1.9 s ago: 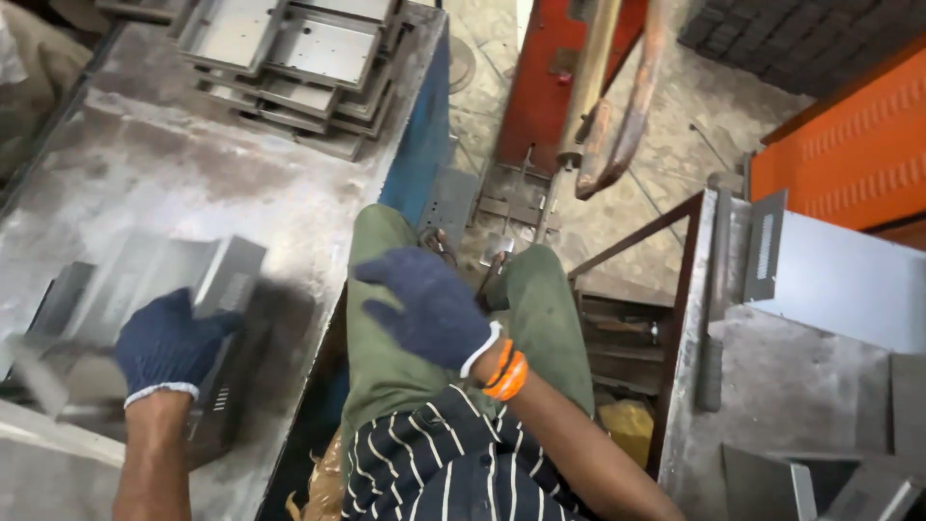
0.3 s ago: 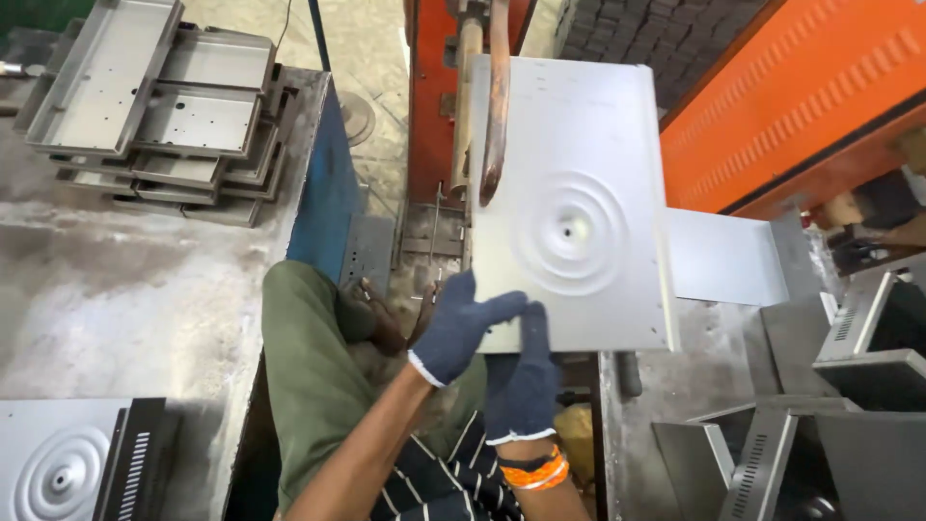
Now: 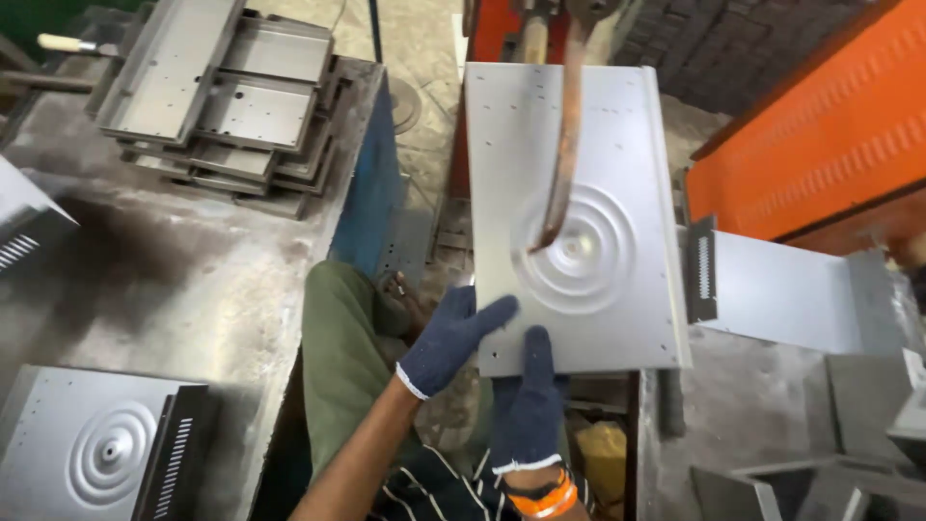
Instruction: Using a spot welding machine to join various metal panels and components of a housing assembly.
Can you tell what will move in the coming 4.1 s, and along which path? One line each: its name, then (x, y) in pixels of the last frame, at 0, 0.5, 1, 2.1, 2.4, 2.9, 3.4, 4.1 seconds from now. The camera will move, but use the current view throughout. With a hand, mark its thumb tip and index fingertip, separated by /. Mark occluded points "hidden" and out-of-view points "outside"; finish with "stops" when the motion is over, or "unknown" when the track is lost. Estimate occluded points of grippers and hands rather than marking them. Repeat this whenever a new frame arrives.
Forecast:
U-shaped metal housing with embossed rings: (573, 217) (572, 221) (571, 224) (582, 222) (579, 218) (571, 213) (563, 212) (560, 202)
narrow perforated metal side panel: (174, 61) (183, 60) (195, 132) (264, 224) (375, 295) (400, 261) (462, 259) (458, 216)
left hand: (501, 305)/(502, 312) (247, 161)/(196, 106) (234, 174)/(221, 167) (264, 233)/(287, 213) (308, 245)/(335, 233) (371, 270)/(402, 272) (424, 257)/(467, 271) (427, 217)/(469, 222)

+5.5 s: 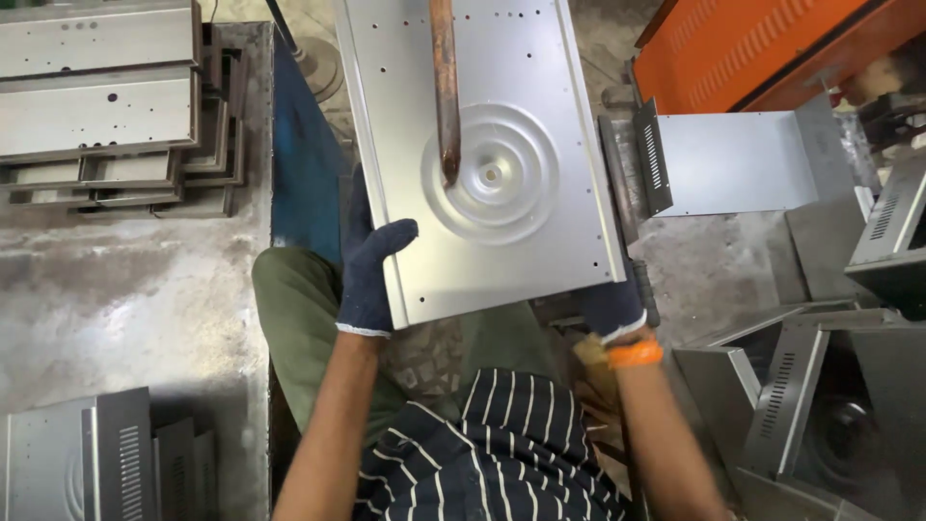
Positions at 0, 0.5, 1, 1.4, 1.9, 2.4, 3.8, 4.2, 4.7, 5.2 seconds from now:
U-shaped metal housing with embossed rings: (482, 145) (524, 87) (536, 58) (539, 48) (479, 136) (446, 121) (582, 126) (589, 125) (602, 116) (610, 105)
narrow perforated metal side panel: (365, 166) (412, 108) (424, 71) (426, 54) (381, 182) (412, 237) (577, 240) (586, 241) (604, 226) (617, 217)
left hand: (408, 230)/(375, 154) (429, 155)/(408, 97) (439, 109)/(411, 62) (446, 108)/(420, 61) (467, 240)/(409, 195) (491, 231)/(375, 237) (442, 160)/(423, 125) (439, 173)/(420, 136) (518, 242)/(441, 136) (526, 234)/(442, 144)
right hand: (603, 243)/(578, 222) (629, 176)/(608, 158) (637, 136)/(619, 124) (627, 119)/(611, 101) (654, 129)/(625, 128) (581, 193)/(566, 171) (723, 194)/(719, 176) (719, 194)/(724, 174) (712, 179)/(732, 151) (770, 131)/(752, 126)

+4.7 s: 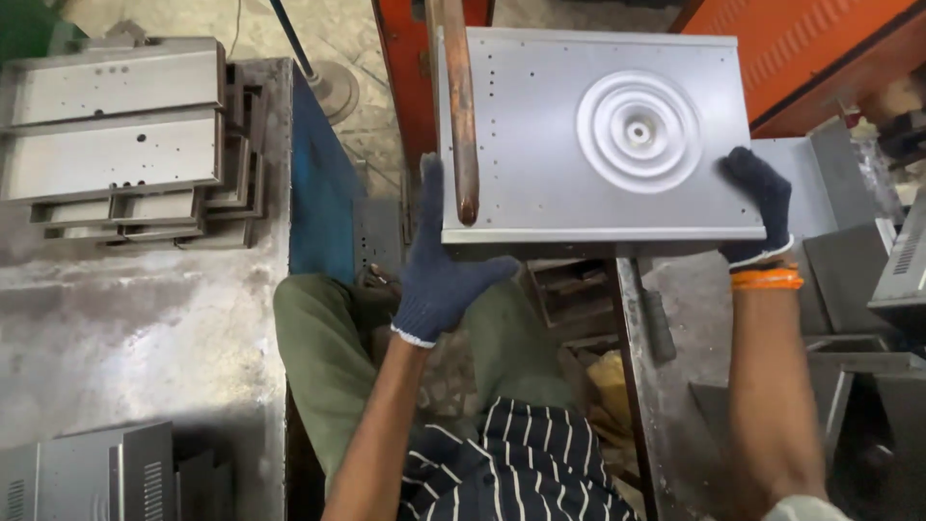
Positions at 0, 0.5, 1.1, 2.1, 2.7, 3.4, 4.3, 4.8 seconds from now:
U-shaped metal housing with embossed rings: (596, 135) (605, 123) (604, 131) (513, 130) (452, 125) (398, 125) (348, 133) (364, 128)
narrow perforated metal side panel: (600, 243) (615, 234) (613, 242) (521, 241) (459, 240) (396, 237) (343, 238) (358, 234)
left hand: (509, 263)/(431, 162) (519, 254)/(434, 168) (511, 260)/(433, 169) (418, 255)/(369, 185) (351, 252)/(312, 196) (271, 231)/(248, 189) (213, 212)/(195, 188) (224, 219)/(205, 186)
right hand: (714, 192)/(733, 164) (773, 143)/(755, 138) (748, 164)/(743, 152) (655, 182)/(665, 148) (613, 141)/(591, 135) (549, 151)/(531, 145) (502, 162)/(491, 144) (516, 155)/(500, 141)

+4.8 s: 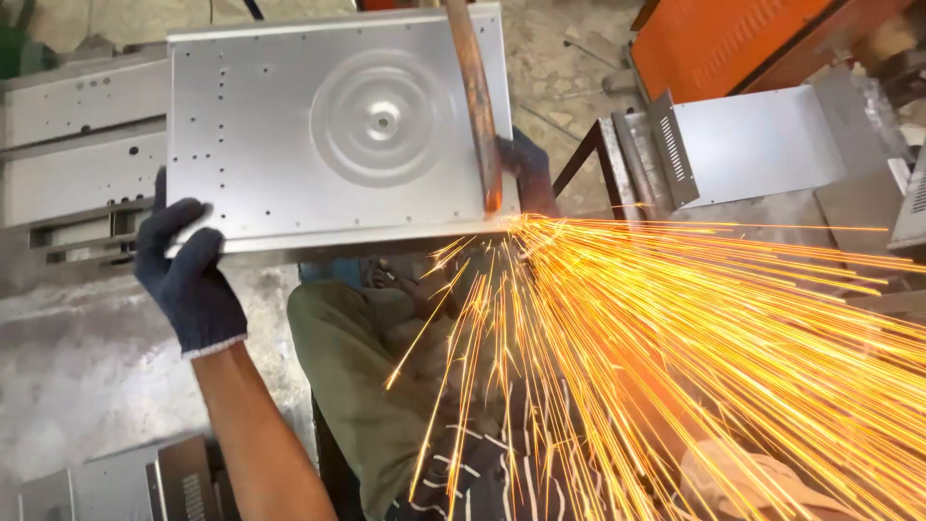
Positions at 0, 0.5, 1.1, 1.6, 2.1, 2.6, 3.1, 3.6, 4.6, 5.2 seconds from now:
U-shaped metal housing with embossed rings: (340, 127) (479, 130) (478, 173) (529, 168) (540, 175) (544, 175) (527, 159) (531, 145) (567, 293) (459, 308)
narrow perforated metal side panel: (347, 239) (488, 249) (396, 212) (431, 208) (438, 214) (443, 211) (429, 192) (428, 175) (451, 311) (495, 288)
left hand: (206, 240)/(183, 208) (338, 241)/(357, 214) (387, 160)/(374, 142) (420, 128)/(427, 141) (423, 133)/(432, 143) (427, 135)/(436, 144) (406, 99)/(418, 115) (401, 92)/(413, 115) (378, 272)/(347, 222) (321, 281)/(337, 339)
right hand: (503, 137)/(485, 124) (655, 153)/(640, 150) (549, 114)/(568, 56) (465, 138)/(511, 156) (466, 145)/(518, 161) (471, 141)/(516, 161) (465, 124)/(505, 150) (470, 114)/(500, 130) (521, 246)/(513, 238) (635, 235)/(588, 231)

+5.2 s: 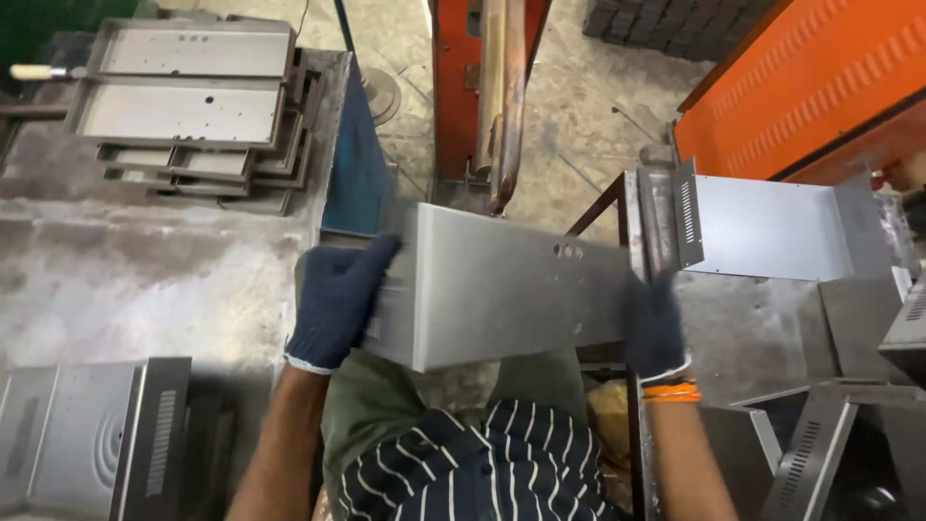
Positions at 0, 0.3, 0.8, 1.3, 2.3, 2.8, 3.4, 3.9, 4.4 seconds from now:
U-shaped metal housing with embossed rings: (485, 297) (431, 232) (423, 177) (427, 175) (437, 155) (437, 163) (425, 206) (510, 346) (773, 434)
narrow perforated metal side panel: (521, 287) (354, 158) (360, 100) (358, 106) (368, 93) (371, 100) (339, 149) (402, 266) (713, 345)
left hand: (382, 234)/(379, 288) (494, 198)/(457, 224) (490, 144)/(463, 161) (491, 147)/(467, 161) (502, 115)/(471, 132) (505, 118)/(471, 140) (490, 169)/(463, 185) (557, 282)/(514, 333) unknown
right hand: (653, 275)/(611, 264) (582, 207)/(556, 178) (527, 147)/(533, 128) (533, 153)/(543, 126) (547, 111)/(535, 111) (538, 131)/(543, 116) (562, 135)/(533, 155) (667, 262)/(652, 256) outside

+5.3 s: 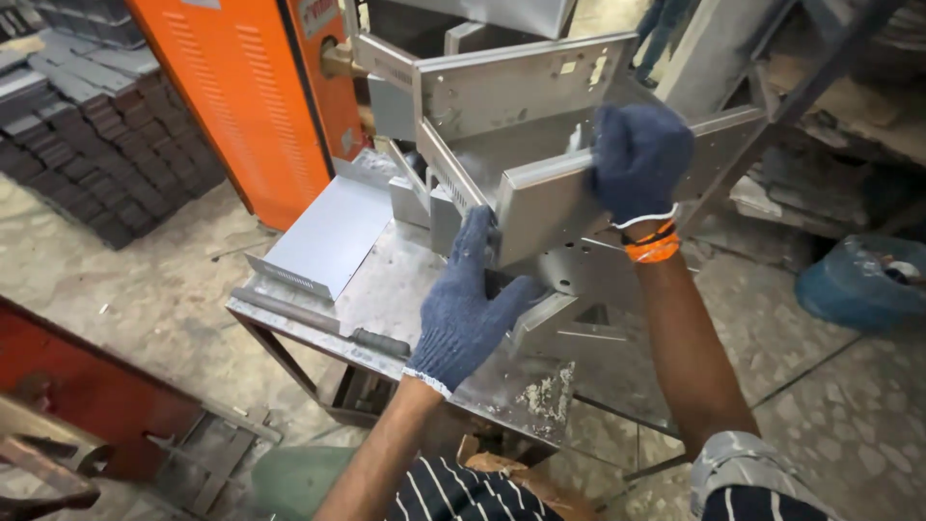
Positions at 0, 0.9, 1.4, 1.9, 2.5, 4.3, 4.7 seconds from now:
left hand: (528, 284)/(471, 210) outside outside outside outside outside outside
right hand: (596, 116)/(607, 146) outside outside outside outside unknown

